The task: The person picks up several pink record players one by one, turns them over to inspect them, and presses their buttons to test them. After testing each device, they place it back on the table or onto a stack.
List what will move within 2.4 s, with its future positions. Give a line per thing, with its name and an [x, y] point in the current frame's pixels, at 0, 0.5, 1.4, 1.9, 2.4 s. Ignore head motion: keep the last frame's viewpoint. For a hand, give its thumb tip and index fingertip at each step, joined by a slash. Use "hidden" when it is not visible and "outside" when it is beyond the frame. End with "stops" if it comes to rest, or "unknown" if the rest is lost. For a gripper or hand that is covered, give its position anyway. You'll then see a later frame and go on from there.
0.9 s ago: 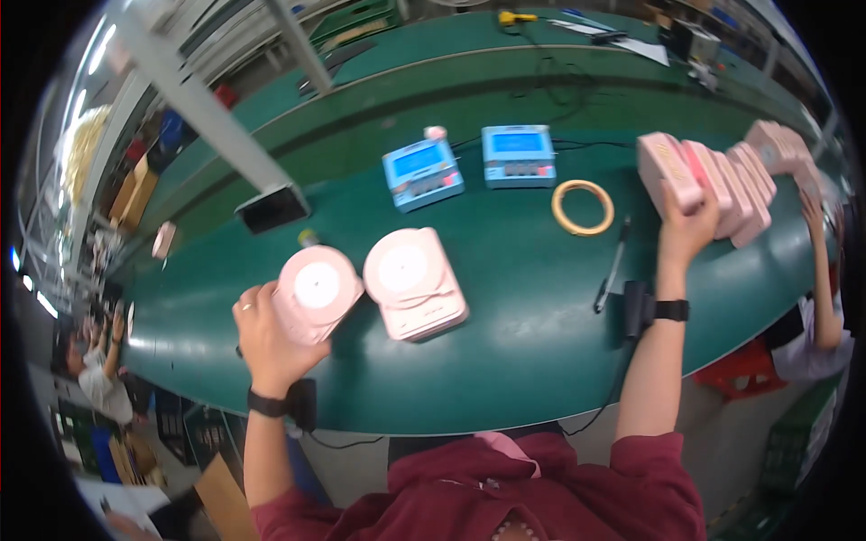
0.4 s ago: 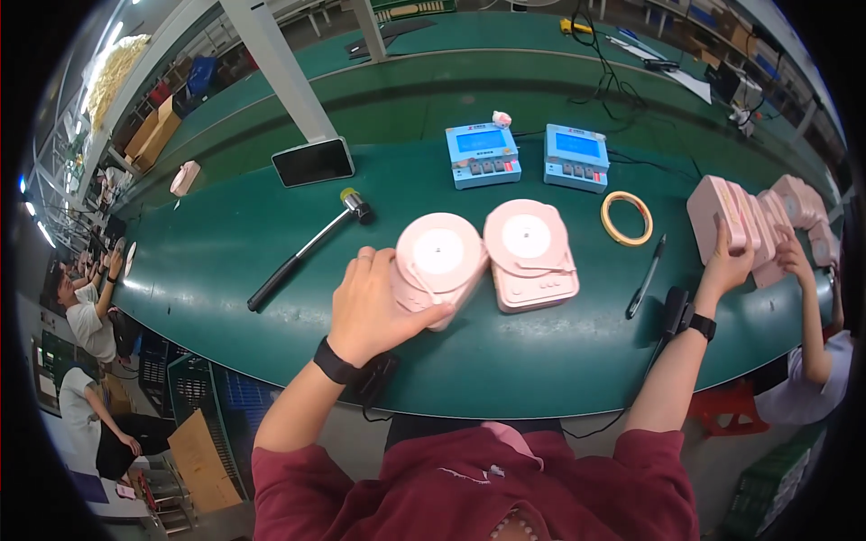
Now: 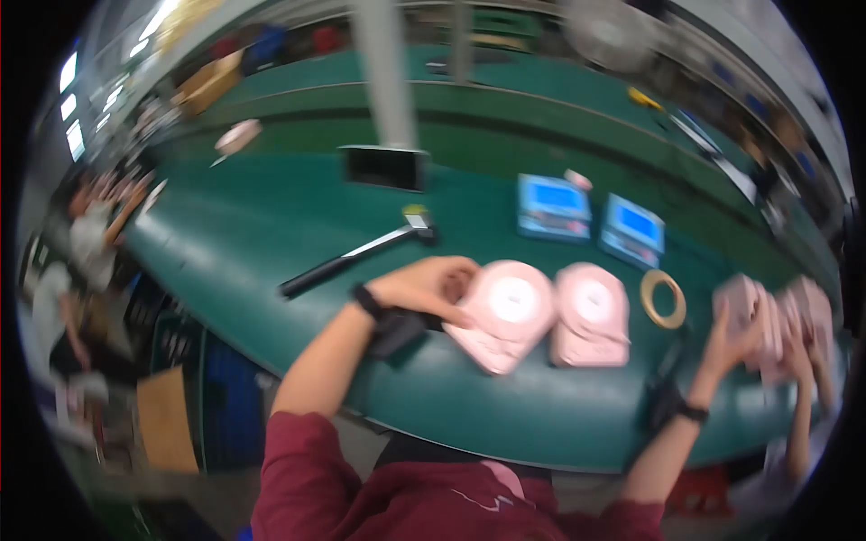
left hand: [469, 325]/[484, 284] [486, 328]/[509, 256] stops
right hand: [726, 306]/[759, 301] [603, 372]/[632, 291] [601, 369]/[641, 287] stops

